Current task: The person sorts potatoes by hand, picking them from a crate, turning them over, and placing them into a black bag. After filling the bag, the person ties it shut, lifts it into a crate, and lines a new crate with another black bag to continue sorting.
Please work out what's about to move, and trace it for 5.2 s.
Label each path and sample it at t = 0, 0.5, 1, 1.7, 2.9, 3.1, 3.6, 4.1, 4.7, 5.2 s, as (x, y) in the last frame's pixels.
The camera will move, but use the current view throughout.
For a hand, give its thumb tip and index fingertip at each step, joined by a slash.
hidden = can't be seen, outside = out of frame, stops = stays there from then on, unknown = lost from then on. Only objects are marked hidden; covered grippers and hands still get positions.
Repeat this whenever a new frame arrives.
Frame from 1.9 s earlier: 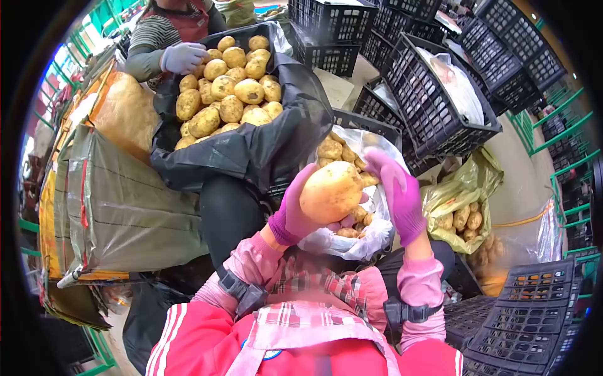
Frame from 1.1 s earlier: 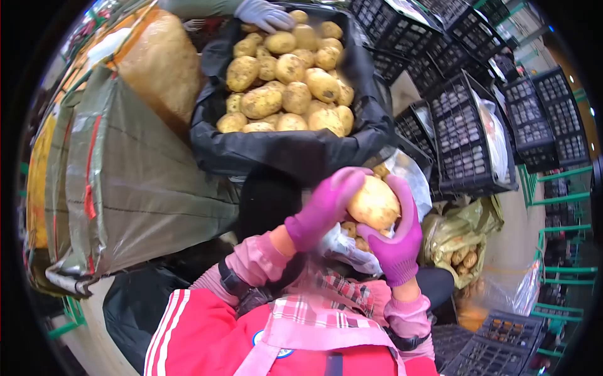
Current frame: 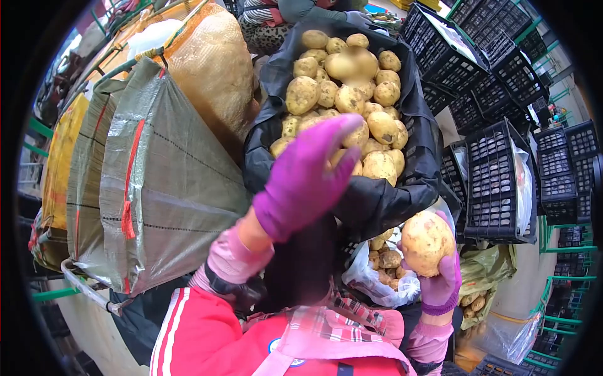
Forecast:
large yellow potato: (427, 243) (412, 198) (331, 131) (324, 132) (330, 134) stops
speckled yellow potato: hidden hidden hidden hidden hidden (419, 229) (421, 253) (425, 264) (431, 268) (432, 266)
oblong spotted potato: (313, 123) (326, 124) (301, 90) (297, 121) stops
left hand: (352, 153)/(358, 117) (327, 141)/(328, 103) (314, 126)/(316, 100) (305, 133)/(301, 101) (300, 131)/(300, 116) (301, 131)/(302, 115) (405, 233)/(424, 254) (414, 249)/(420, 257) (427, 278)/(425, 232) (428, 287)/(426, 232)
right hand: (451, 257)/(436, 215) (437, 212)/(426, 168) (329, 158)/(332, 118) (323, 152)/(331, 116) (387, 228)/(387, 231) (427, 227)/(420, 222) (409, 272)/(440, 232) (455, 268)/(450, 246) (451, 269)/(447, 247) (458, 268)/(450, 243)

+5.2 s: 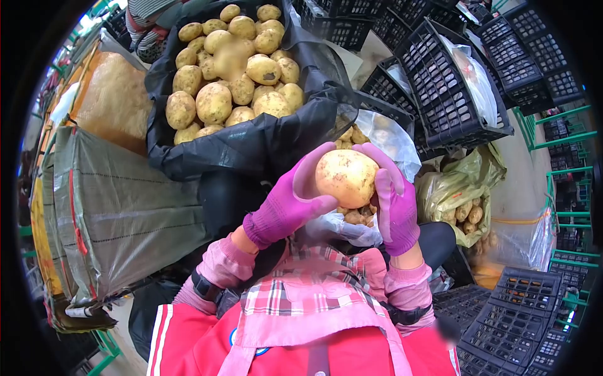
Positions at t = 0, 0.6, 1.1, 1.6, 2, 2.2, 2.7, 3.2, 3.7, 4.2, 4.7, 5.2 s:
speckled yellow potato: (347, 179) (348, 186) (334, 172) (335, 194) (355, 195) (370, 189) (360, 184) (338, 113) (273, 44) (279, 49) (270, 42) (270, 47)
left hand: (340, 205)/(332, 145) (313, 163)/(325, 154) (307, 166)/(318, 136) (293, 161)/(308, 157) (269, 84)/(276, 56) (272, 82)/(274, 53) (267, 90)/(277, 55) (252, 109)/(250, 80) (232, 125)/(213, 97) (230, 122)/(212, 94) (208, 129)/(201, 104) (155, 117)/(147, 106)
right hand: (375, 169)/(367, 147) (365, 188)/(350, 154) (318, 210)/(357, 136) (318, 216)/(327, 166) (359, 206)/(358, 164) (373, 199)/(375, 164) (363, 189)/(364, 156) (345, 103)/(335, 78) (254, 51)/(268, 31) (257, 51)/(268, 34) (251, 46)/(251, 33) (244, 39)/(252, 14)

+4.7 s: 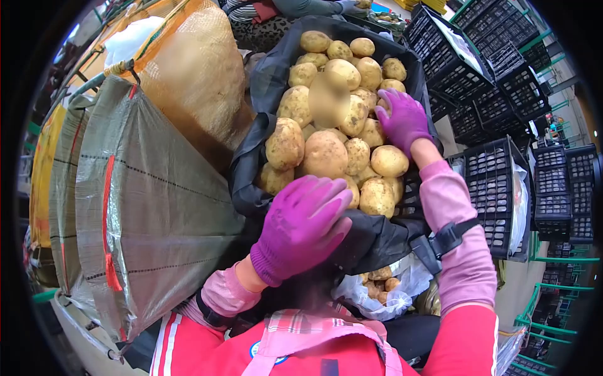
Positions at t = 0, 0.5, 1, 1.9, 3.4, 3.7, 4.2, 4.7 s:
speckled yellow potato: (387, 106) (397, 122) (403, 125) stops
left hand: (339, 218)/(349, 190) (270, 154)/(261, 128) (273, 148)/(264, 129) (273, 155)/(266, 134) (422, 297)/(426, 283) (419, 294)/(418, 283) (420, 298)/(419, 287) (427, 301)/(423, 286)
right hand: (377, 107)/(382, 91) (392, 111)/(407, 84) (398, 257)/(402, 252) (357, 236)/(358, 232) (422, 327)/(429, 288) (415, 324)/(424, 289) (427, 330)/(440, 290) (411, 319)/(448, 296)

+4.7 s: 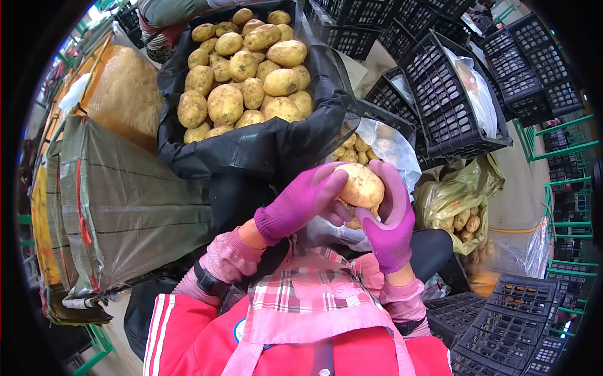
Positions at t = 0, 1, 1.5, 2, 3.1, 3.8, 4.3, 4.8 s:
dirt-marked oval potato: (359, 186) (325, 189) (307, 77) (298, 81) (292, 102) (292, 102) hidden hidden
black fabric liner bag: (256, 144) (256, 144) (256, 144) (256, 144) (256, 144) (252, 150) (266, 134) (218, 98)
left hand: (346, 172)/(355, 169) (315, 162)/(329, 158) (229, 147)/(230, 129) (293, 124)/(288, 116) (271, 119)/(262, 114) (160, 154)/(161, 156) (185, 169)/(139, 114) (140, 146)/(139, 133)
right hand: (356, 210)/(382, 165) (321, 211)/(336, 165) (308, 89)/(329, 58) (296, 94)/(318, 60) (256, 83)/(272, 52) (362, 110)/(357, 105) (363, 56)/(347, 52) (361, 45)/(364, 34)

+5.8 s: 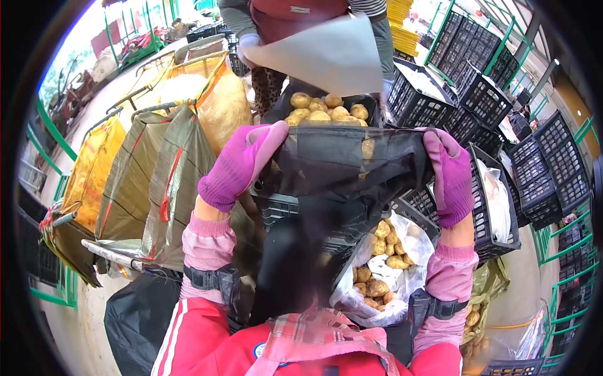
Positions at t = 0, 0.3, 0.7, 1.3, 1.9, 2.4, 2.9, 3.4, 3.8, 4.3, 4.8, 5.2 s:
black fabric liner bag: (349, 164) (364, 177) (371, 182) (365, 180) (336, 197) (343, 194) (343, 191) (342, 149) (335, 153) (336, 156) (334, 154) (324, 165)
left hand: (269, 146)/(281, 126) (352, 139)/(359, 116) (383, 147)/(386, 141) (384, 135)/(384, 133) (404, 145)/(391, 139) (400, 167)/(404, 148) (368, 136)/(358, 136) (349, 226)/(365, 196) (333, 200)/(321, 195) (325, 211)/(315, 202) (321, 180)/(314, 170) (361, 141)/(348, 132)
right hand: (424, 132)/(416, 129) (419, 128)/(410, 126) (431, 134)/(419, 130) (395, 136)/(394, 146) (412, 131)/(415, 122) (387, 125)/(395, 139) (364, 153)/(367, 166) (437, 47)/(415, 46) (420, 53)/(407, 56) (413, 69)/(398, 64) (408, 79)/(399, 75) (388, 46)/(375, 49)

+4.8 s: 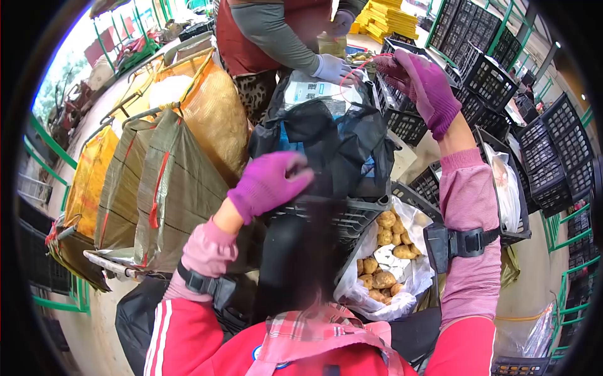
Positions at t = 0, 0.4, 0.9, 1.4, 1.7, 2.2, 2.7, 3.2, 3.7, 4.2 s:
black fabric liner bag: (325, 146) (317, 158) (326, 157) (323, 154) (326, 148) (313, 149) stops
flat black fabric bag: (139, 320) (139, 320) (139, 320) (139, 320) (139, 320) (139, 320) (139, 320) (165, 336) outside (329, 276)
left hand: (309, 174)/(303, 164) (356, 128)/(342, 120) (323, 130)/(307, 109) (305, 176)/(298, 149) (294, 170)/(286, 143) (283, 178)/(271, 156) (204, 308)/(187, 300) (161, 313)/(159, 313) (206, 342)/(197, 331) (238, 337)/(185, 303)
right hand: (399, 58)/(390, 55) (371, 23)/(358, 28) (353, 34)/(344, 38) (330, 189)/(344, 160) (334, 191)/(345, 164) (370, 181)/(388, 156) (370, 166)/(375, 147) (401, 218)/(409, 196) (209, 348)/(198, 329) (457, 202)/(447, 172)

